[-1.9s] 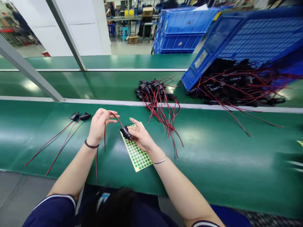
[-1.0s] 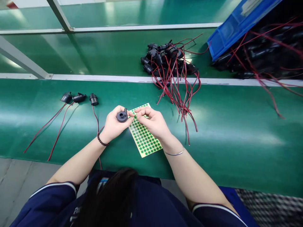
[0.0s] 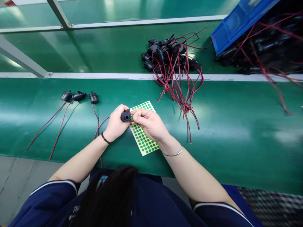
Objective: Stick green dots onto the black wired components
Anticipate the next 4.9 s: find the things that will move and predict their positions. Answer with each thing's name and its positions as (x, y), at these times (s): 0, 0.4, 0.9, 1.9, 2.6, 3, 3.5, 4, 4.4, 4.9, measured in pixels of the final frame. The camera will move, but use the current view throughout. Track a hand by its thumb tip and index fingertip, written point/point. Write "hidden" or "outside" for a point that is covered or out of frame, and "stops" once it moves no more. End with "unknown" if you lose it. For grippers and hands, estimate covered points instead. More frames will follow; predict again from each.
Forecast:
right hand: (131, 117)/(135, 120) (131, 119)/(135, 121) (132, 120)/(135, 121) (131, 121)/(134, 118) (131, 124)/(133, 117) (130, 119)/(133, 118) (129, 120)/(133, 119) (131, 121)/(134, 120) stops

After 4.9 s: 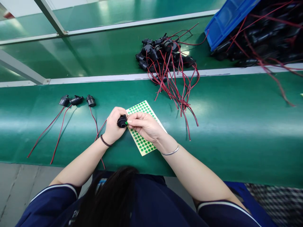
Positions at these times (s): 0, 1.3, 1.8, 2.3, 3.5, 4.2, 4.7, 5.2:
left hand: (130, 118)/(126, 118) (129, 119)/(125, 117) (133, 121)/(126, 118) (132, 121)/(127, 119) (133, 121)/(127, 118) (129, 119)/(125, 117) (124, 116)/(124, 117) (124, 115)/(123, 117)

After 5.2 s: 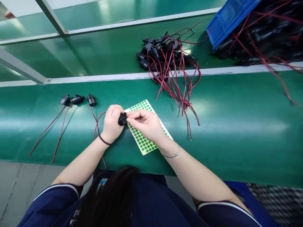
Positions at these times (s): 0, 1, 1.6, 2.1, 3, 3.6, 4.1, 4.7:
black component with red wire: (122, 119) (122, 117) (94, 98) (95, 100) stops
sheet of green dot stickers: (146, 127) (146, 127) (146, 127) (144, 128) (145, 132) (144, 133) (144, 134) (145, 137)
left hand: (125, 114)/(124, 116) (124, 117)/(124, 116) (93, 102)/(89, 99) (130, 116)/(129, 114) (128, 114)/(131, 112) (128, 115)/(131, 111) (125, 113)/(132, 111) (136, 84)/(137, 80)
right hand: (126, 120)/(128, 120) (126, 119)/(128, 119) (140, 106)/(137, 106) (132, 111)/(131, 106) (130, 114)/(130, 109) (133, 109)/(132, 111) (133, 109)/(131, 109) (148, 94)/(148, 96)

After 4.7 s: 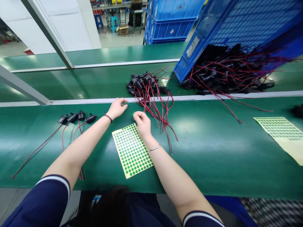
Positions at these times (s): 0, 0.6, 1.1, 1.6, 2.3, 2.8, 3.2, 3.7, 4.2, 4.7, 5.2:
black component with red wire: hidden (131, 88) (104, 110) (115, 129) stops
green dot sticker: hidden hidden (127, 118) (118, 131) (119, 131) (119, 133) hidden hidden hidden (118, 131) (118, 131)
left hand: (126, 106)/(127, 103) (134, 94)/(129, 86) (108, 109)/(103, 109) (117, 132)/(116, 126) (117, 134)/(119, 130) stops
right hand: (134, 115)/(134, 116) (131, 116)/(131, 118) (128, 118)/(129, 120) (117, 130)/(120, 132) (120, 132)/(122, 132) (121, 134)/(121, 132) (121, 134)/(121, 132) (118, 133)/(121, 130) (118, 133)/(121, 129) (117, 132)/(120, 129) (118, 131)/(121, 131)

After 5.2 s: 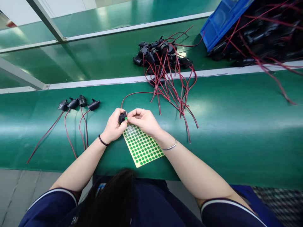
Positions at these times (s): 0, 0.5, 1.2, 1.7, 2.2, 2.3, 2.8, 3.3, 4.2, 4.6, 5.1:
black component with red wire: (122, 118) (122, 117) (122, 117) (121, 116) (121, 115) (121, 115) (121, 116) (121, 117) (28, 113) (81, 98) (95, 100)
left hand: (126, 121)/(126, 117) (125, 120)/(125, 117) (125, 120)/(125, 117) (124, 119)/(125, 116) (124, 119)/(125, 115) (124, 119)/(125, 115) (124, 118)/(125, 116) (124, 119)/(125, 116) (48, 118)/(19, 106) (84, 100)/(78, 94) (133, 122)/(129, 118)
right hand: (126, 119)/(129, 118) (125, 119)/(127, 118) (124, 117)/(128, 117) (125, 116)/(126, 117) (126, 115)/(126, 117) (126, 115)/(125, 116) (126, 115)/(126, 117) (125, 114)/(126, 117) (132, 108)/(131, 110) (134, 112)/(129, 111) (134, 113)/(130, 111)

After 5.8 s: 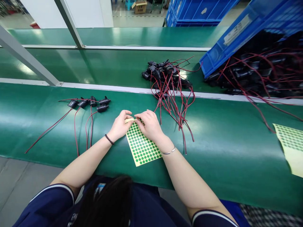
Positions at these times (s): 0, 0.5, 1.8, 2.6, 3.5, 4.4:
black component with red wire: hidden hidden hidden (142, 112) (125, 121) (126, 124)
left hand: (133, 121)/(131, 115) (133, 122)/(135, 120) unknown
right hand: (136, 120)/(134, 118) (137, 117)/(136, 119) (153, 108)/(150, 110) (140, 116)/(149, 101) (134, 120)/(134, 122) (131, 125)/(132, 126)

